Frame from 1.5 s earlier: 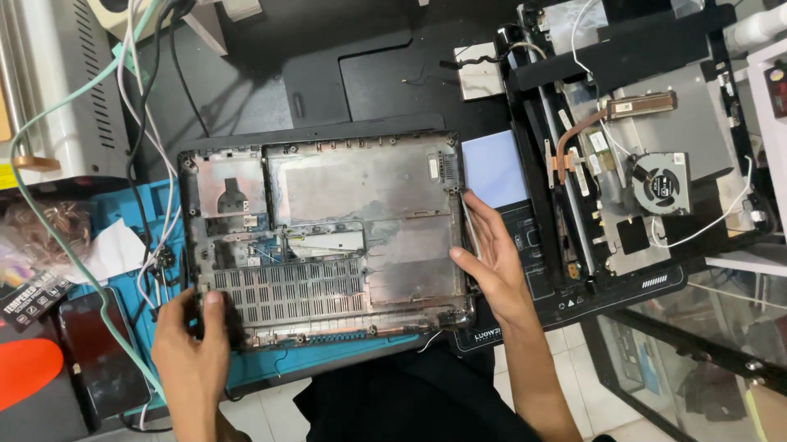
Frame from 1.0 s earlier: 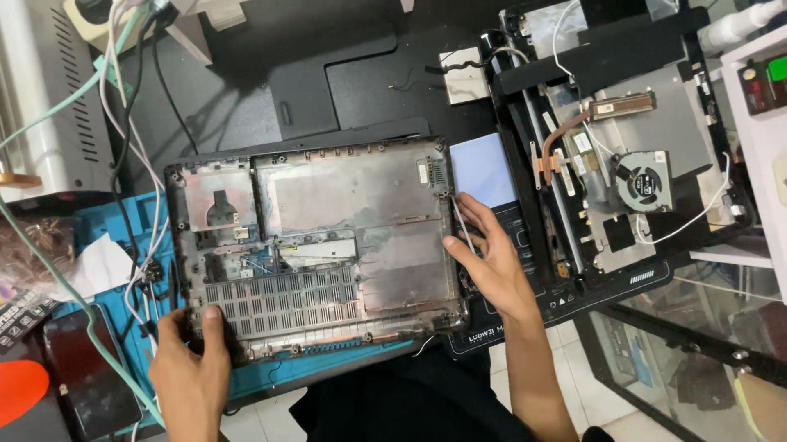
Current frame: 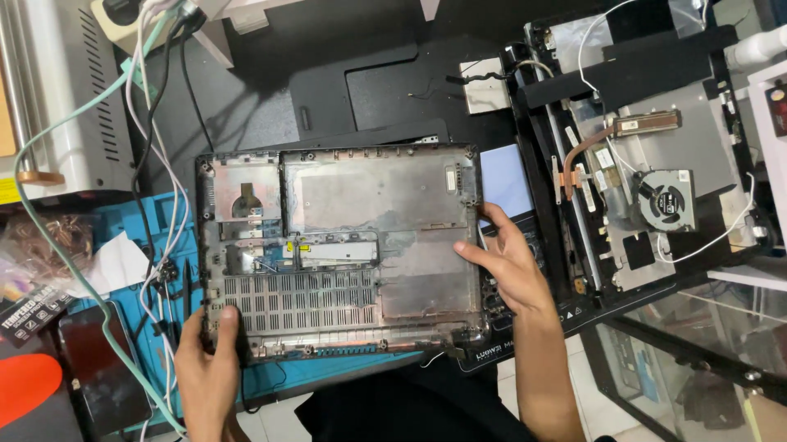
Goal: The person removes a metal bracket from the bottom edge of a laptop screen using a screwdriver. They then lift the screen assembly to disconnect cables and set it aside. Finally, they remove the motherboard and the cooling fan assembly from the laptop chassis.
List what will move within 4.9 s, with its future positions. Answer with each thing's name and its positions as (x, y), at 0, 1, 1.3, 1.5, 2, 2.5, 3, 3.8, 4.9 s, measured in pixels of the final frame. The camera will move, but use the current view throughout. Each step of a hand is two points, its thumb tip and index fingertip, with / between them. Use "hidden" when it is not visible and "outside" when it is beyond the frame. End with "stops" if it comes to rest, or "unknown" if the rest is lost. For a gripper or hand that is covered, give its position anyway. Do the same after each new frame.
laptop chassis with bottom case: (341, 252) (355, 185) (357, 179) (358, 187) (373, 253) (375, 258) (380, 256) (383, 259) (385, 260)
black cable: (205, 133) (205, 133) (205, 133) (205, 133) (205, 133) (205, 133) (205, 133) (205, 133) (233, 152)
left hand: (229, 311)/(213, 309) (240, 246)/(217, 240) (249, 237)/(228, 229) (255, 254)/(221, 238) (269, 320)/(232, 309) (273, 323)/(241, 304) (203, 302)/(181, 282) (216, 258)/(209, 261) (217, 212)/(209, 207)
right hand: (457, 248)/(468, 204) (470, 193)/(481, 147) (471, 185)/(482, 138) (472, 192)/(483, 144) (481, 259)/(492, 210) (482, 263)/(491, 218) (487, 261)/(503, 211) stops

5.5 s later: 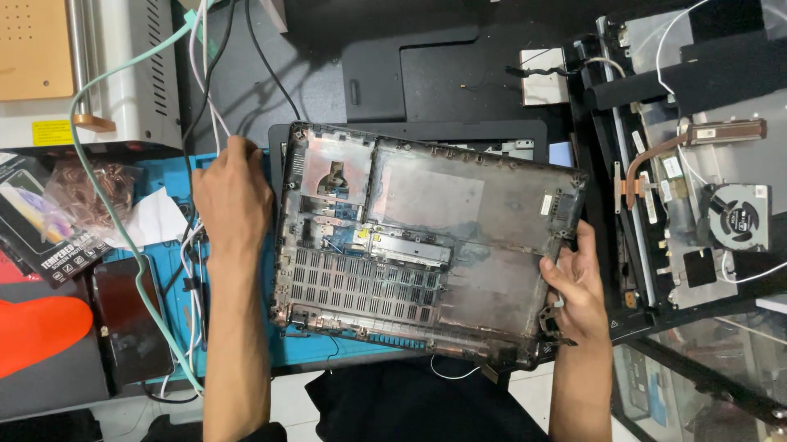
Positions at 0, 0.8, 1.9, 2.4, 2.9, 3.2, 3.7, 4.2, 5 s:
laptop chassis with bottom case: (427, 247) (429, 249) (431, 247) (427, 237) (422, 237) (423, 239) (418, 242) (419, 248) (419, 206)
black cable: (293, 110) (249, 135) (178, 203) (205, 176) (227, 153) stops
left hand: (255, 153)/(247, 158) (237, 156)/(227, 157) (143, 339)/(133, 347) unknown
right hand: (541, 260)/(561, 218) (547, 265)/(565, 219) (547, 260)/(563, 218) (551, 254)/(568, 213) (547, 255)/(566, 211) (541, 259)/(564, 207) (536, 255)/(548, 209) (521, 253)/(540, 208) (529, 218)/(550, 173)

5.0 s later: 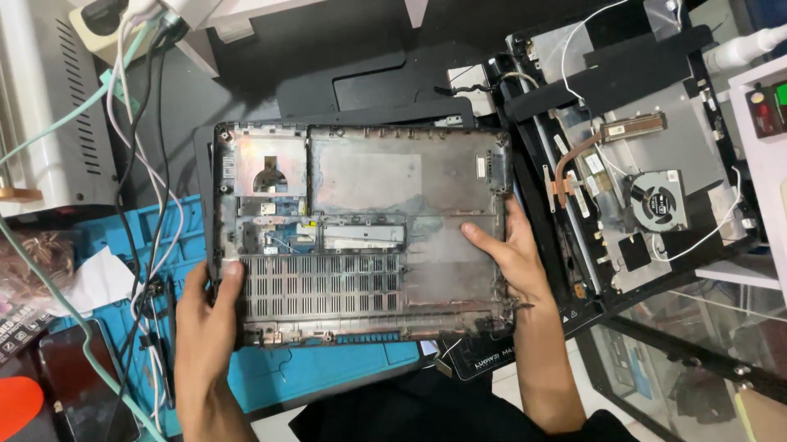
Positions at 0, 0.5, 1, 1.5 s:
laptop chassis with bottom case: (363, 233) (352, 178) (348, 154) (342, 138)
left hand: (233, 266)/(229, 253) (227, 214)/(230, 207) (229, 186)/(228, 195) (223, 180)/(198, 182)
right hand: (465, 227)/(479, 184) (453, 170)/(465, 129) (448, 138)/(451, 111) (449, 120)/(445, 101)

